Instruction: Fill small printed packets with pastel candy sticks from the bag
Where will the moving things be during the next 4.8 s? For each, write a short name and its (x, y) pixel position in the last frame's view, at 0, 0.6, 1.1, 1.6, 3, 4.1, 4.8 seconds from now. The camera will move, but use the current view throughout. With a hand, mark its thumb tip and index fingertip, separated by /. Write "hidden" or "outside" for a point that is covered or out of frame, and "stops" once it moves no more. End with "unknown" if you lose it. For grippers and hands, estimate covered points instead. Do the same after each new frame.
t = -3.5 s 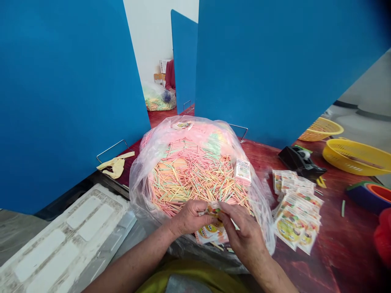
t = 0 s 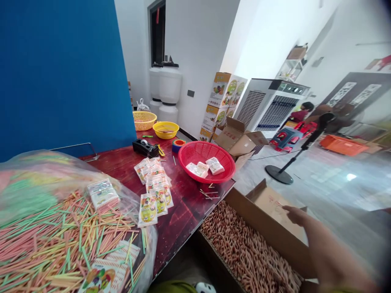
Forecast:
small printed candy packet: (98, 278) (98, 278) outside outside outside outside outside

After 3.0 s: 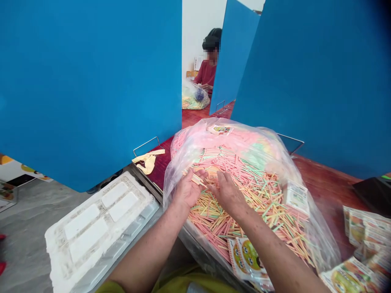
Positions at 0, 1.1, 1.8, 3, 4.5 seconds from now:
small printed candy packet: (249, 256) (277, 265) (251, 235) (277, 248) outside
small printed candy packet: hidden hidden (261, 268) (261, 268) (251, 236)
small bunch of pastel candy sticks: (199, 180) (256, 240) (248, 219) (294, 241) hidden
left hand: (195, 168)/(198, 171) (268, 264)/(264, 250) (248, 219)/(247, 221) (278, 241)/(278, 241) (249, 223)/(246, 224)
right hand: (212, 183)/(213, 179) (293, 239)/(288, 247) (282, 248)/(275, 253) (338, 268)/(319, 256) outside

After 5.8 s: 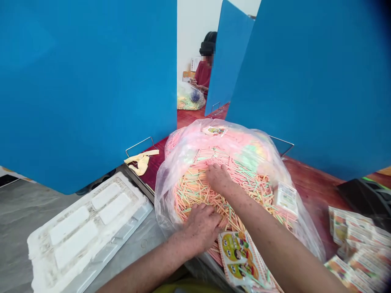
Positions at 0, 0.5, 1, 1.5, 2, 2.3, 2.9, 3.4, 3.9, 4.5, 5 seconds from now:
small printed candy packet: (235, 247) (235, 247) (235, 247) (235, 247) (235, 247) (235, 247) (243, 251) (244, 236) (269, 239) outside outside
small printed candy packet: hidden hidden hidden hidden hidden hidden hidden (255, 270) (255, 270) (247, 261) (240, 258)
small bunch of pastel candy sticks: (211, 169) (212, 178) (190, 184) (213, 190) (231, 206) (247, 206) (245, 228) (276, 236) hidden hidden hidden
left hand: (222, 228)/(221, 223) (217, 181)/(220, 184) (196, 181)/(196, 184) (214, 181)/(226, 186) (249, 221)/(240, 221) (251, 229)/(252, 214) (244, 231)/(241, 233) (261, 235)/(253, 246) (271, 245)/(282, 237) (247, 265)/(242, 259) (224, 226)/(223, 226)
right hand: (211, 175)/(209, 175) (218, 180)/(216, 179) (215, 179)/(213, 178) (216, 191)/(215, 190) (241, 210)/(231, 206) (260, 212)/(253, 217) (280, 255)/(278, 266) (302, 254)/(291, 248) (330, 288)/(332, 254) (251, 209)/(248, 209) (211, 180)/(209, 180)

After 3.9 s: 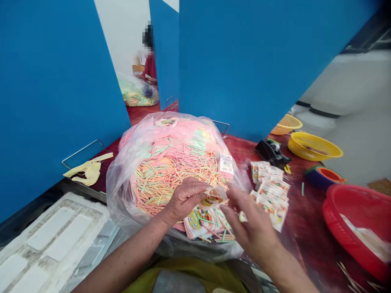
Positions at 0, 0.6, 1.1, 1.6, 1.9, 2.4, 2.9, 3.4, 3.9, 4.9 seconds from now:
small printed candy packet: (213, 197) (260, 210) stops
small printed candy packet: (199, 221) (199, 219) (196, 220) (196, 220) (196, 220) (196, 220) (196, 220) (196, 220) (212, 223) (204, 215)
small bunch of pastel candy sticks: hidden hidden (168, 160) (167, 168) (163, 173) (147, 175) (170, 173) (198, 181) (214, 212) (202, 200)
left hand: (204, 197)/(210, 189) (197, 221)/(195, 219) (179, 200)/(179, 202) (167, 162)/(172, 166) (159, 163)/(164, 167) (154, 170)/(154, 174) (170, 166)/(172, 169) (204, 190)/(204, 192) (215, 221)/(217, 218) (202, 202)/(201, 200)
right hand: (230, 205)/(226, 185) (197, 179)/(197, 181) (168, 168)/(167, 169) (167, 174)/(163, 174) (169, 181)/(165, 182) (171, 167)/(169, 169) (174, 175)/(171, 173) (202, 201)/(200, 180) (231, 226)/(223, 225) (216, 209)/(211, 214)

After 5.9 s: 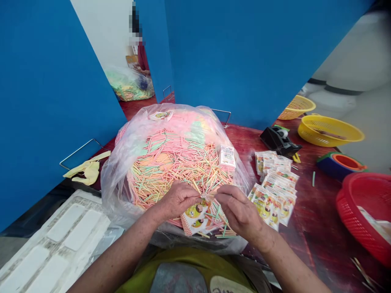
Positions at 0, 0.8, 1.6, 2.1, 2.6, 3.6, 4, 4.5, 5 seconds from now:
small printed candy packet: (199, 207) (197, 211) (187, 212) (197, 212) (261, 216) (267, 212) stops
small bunch of pastel candy sticks: (208, 195) (207, 204) (202, 204) hidden hidden hidden hidden hidden hidden
small bunch of pastel candy sticks: hidden hidden hidden hidden hidden (166, 156) (169, 169) (168, 169) (192, 196)
left hand: (201, 199)/(197, 205) (198, 206)/(206, 201) (190, 200)/(199, 199) (199, 200)/(206, 200) (200, 216)/(202, 219) (157, 169)/(160, 166) (167, 159)/(171, 162) (175, 167)/(178, 178) (200, 203)/(199, 197)
right hand: (225, 203)/(214, 197) (228, 219)/(210, 216) (224, 220)/(202, 216) (207, 227)/(206, 193) (258, 198)/(256, 187) (170, 162)/(170, 163) (178, 172)/(173, 167) (190, 169)/(187, 161) (226, 202)/(222, 208)

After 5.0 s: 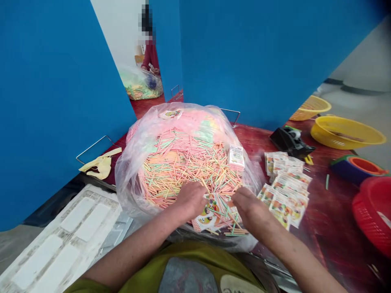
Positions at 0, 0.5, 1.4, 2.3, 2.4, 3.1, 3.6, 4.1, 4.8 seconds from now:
small printed candy packet: (209, 212) (213, 209) (209, 191) (221, 205) (228, 198) (278, 207) (276, 201) stops
small printed candy packet: hidden hidden (229, 203) (237, 236) (242, 232) (226, 208) (206, 211) (203, 208) (203, 208)
small bunch of pastel candy sticks: (202, 194) (215, 195) (222, 182) hidden hidden hidden hidden hidden hidden
small bunch of pastel candy sticks: hidden hidden hidden hidden hidden hidden hidden (181, 158) (189, 155)
left hand: (210, 201)/(209, 195) (211, 196)/(209, 198) (213, 182)/(215, 184) (225, 192)/(228, 193) (226, 193)/(229, 192) (209, 206)/(214, 197) (201, 202)/(202, 199) (202, 201)/(201, 199) (197, 152)/(204, 160)
right hand: (237, 200)/(232, 207) (224, 201)/(217, 204) (237, 191)/(226, 186) (222, 206)/(221, 182) (228, 203)/(231, 179) (266, 200)/(261, 197) (179, 167)/(179, 167) (183, 175)/(180, 173) (194, 161)/(191, 160)

